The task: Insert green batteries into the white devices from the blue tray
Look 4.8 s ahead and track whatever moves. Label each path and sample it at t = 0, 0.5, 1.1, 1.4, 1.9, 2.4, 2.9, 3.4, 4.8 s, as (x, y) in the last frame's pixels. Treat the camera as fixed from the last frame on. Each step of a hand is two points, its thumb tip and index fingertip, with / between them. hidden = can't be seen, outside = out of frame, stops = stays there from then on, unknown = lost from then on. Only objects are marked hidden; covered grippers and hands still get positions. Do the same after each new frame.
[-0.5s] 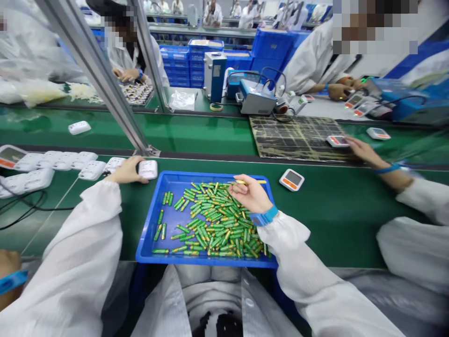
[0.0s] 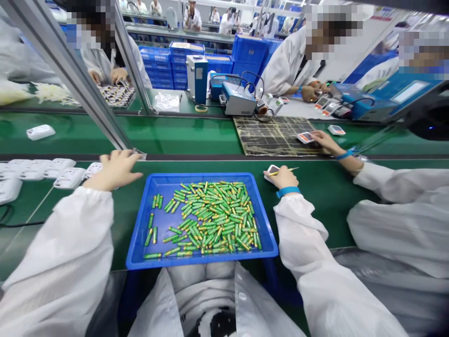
yellow pry tool: (282, 170) (264, 171) (248, 176) (242, 191) (232, 207) (249, 190) (242, 182) (237, 182) (254, 173)
white device with orange trim: (124, 176) (113, 178) stops
white device with orange trim: (272, 172) (233, 170) (207, 188) (207, 188) (208, 195) (207, 189) (207, 190) (188, 168) (133, 180)
left hand: (143, 170)/(142, 157) (229, 204)/(220, 162) (213, 205)/(210, 180) (211, 203)/(207, 183) (209, 206)/(209, 193) (210, 203)/(206, 180) (213, 203)/(207, 181) (187, 178)/(186, 157) (200, 168)/(201, 159)
right hand: (266, 171)/(277, 171) (243, 169)/(249, 169) (238, 164)/(235, 176) (222, 183)/(227, 198) (210, 198)/(221, 209) (229, 183)/(237, 200) (228, 176)/(236, 190) (226, 176)/(237, 186) (246, 163)/(242, 166)

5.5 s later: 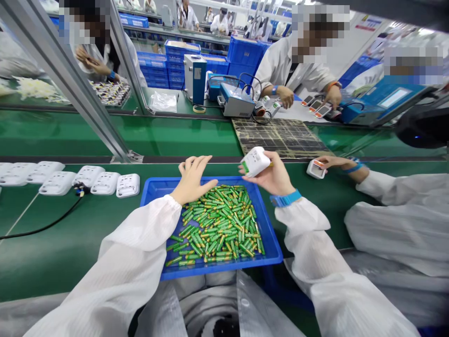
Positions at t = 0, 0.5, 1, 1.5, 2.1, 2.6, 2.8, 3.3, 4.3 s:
yellow pry tool: hidden hidden (247, 178) (239, 193) (243, 198) (240, 200) (256, 196) (253, 191) (237, 187)
white device with orange trim: (255, 162) (218, 199) (209, 186) (210, 190) (212, 193) (211, 195) (211, 193) (210, 191) (212, 179)
left hand: (217, 181)/(212, 158) (222, 223)/(225, 180) (215, 199)/(207, 175) (214, 201)/(209, 180) (216, 204)/(211, 184) (212, 203)/(212, 186) (216, 205)/(212, 184) (217, 204)/(209, 180) (200, 188)/(214, 183)
right hand: (258, 154)/(249, 160) (219, 179)/(215, 183) (240, 168)/(237, 175) (218, 191)/(230, 194) (220, 196)/(231, 199) (226, 197)/(235, 205) (236, 193)/(247, 198) (233, 190)/(244, 194) (234, 183)/(244, 188)

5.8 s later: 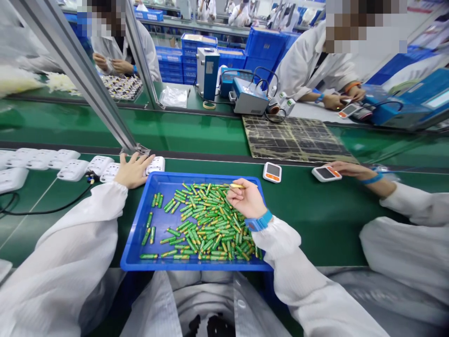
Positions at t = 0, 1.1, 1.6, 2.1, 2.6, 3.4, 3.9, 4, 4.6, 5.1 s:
yellow pry tool: (236, 186) hidden (231, 183) (237, 187) (245, 184) (237, 184) (236, 184) (236, 184) (244, 183) (254, 197)
white device with orange trim: (272, 172) hidden (212, 188) (210, 193) (209, 193) (207, 193) stops
left hand: (153, 172)/(154, 155) (221, 207)/(207, 160) (225, 210)/(213, 170) (220, 211)/(209, 178) (218, 207)/(207, 180) (214, 205)/(207, 179) stops

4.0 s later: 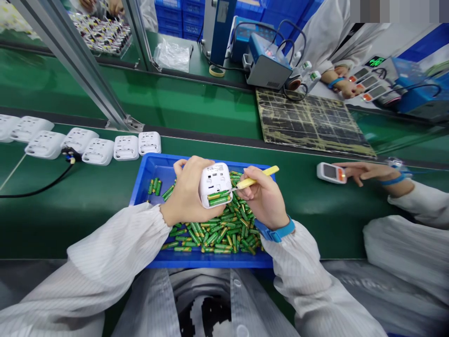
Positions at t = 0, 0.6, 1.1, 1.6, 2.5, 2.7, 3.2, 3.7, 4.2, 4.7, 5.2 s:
yellow pry tool: (255, 177) (267, 177) (283, 198) (276, 197) (265, 195) (263, 199) (256, 223) (257, 212) (265, 211) (298, 172) (293, 160)
white device with orange trim: (215, 185) (214, 185) (214, 186) (216, 187) (215, 184) (217, 186) (218, 189) (197, 154) (168, 144) (146, 141) (146, 142)
white device with orange trim: (332, 173) (332, 173) (332, 173) (332, 173) (332, 173) (332, 173) (332, 173) (332, 173) (332, 173) (302, 166) (282, 162)
left hand: (221, 199)/(218, 169) (223, 200)/(215, 168) (219, 201)/(214, 171) (220, 201)/(215, 171) (216, 195)/(215, 170) (217, 195)/(215, 172) (217, 197)/(219, 179) (201, 166)/(192, 140) (169, 155)/(168, 136) (147, 149)/(149, 126) (220, 172)/(230, 168)
right hand: (243, 169)/(252, 183) (256, 163)/(259, 180) (258, 180)/(263, 198) unknown

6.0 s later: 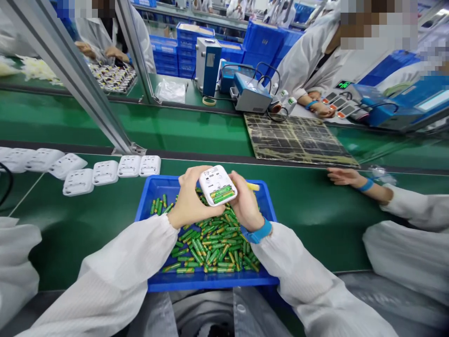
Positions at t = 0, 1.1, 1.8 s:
yellow pry tool: (252, 186) (250, 215) (267, 197)
white device with orange trim: (217, 185) (217, 199) (214, 194)
left hand: (220, 204)/(214, 171) (215, 211)/(216, 192) (213, 210)/(213, 182)
right hand: (236, 171)/(227, 176) (224, 200)/(239, 215) (240, 187)/(252, 204)

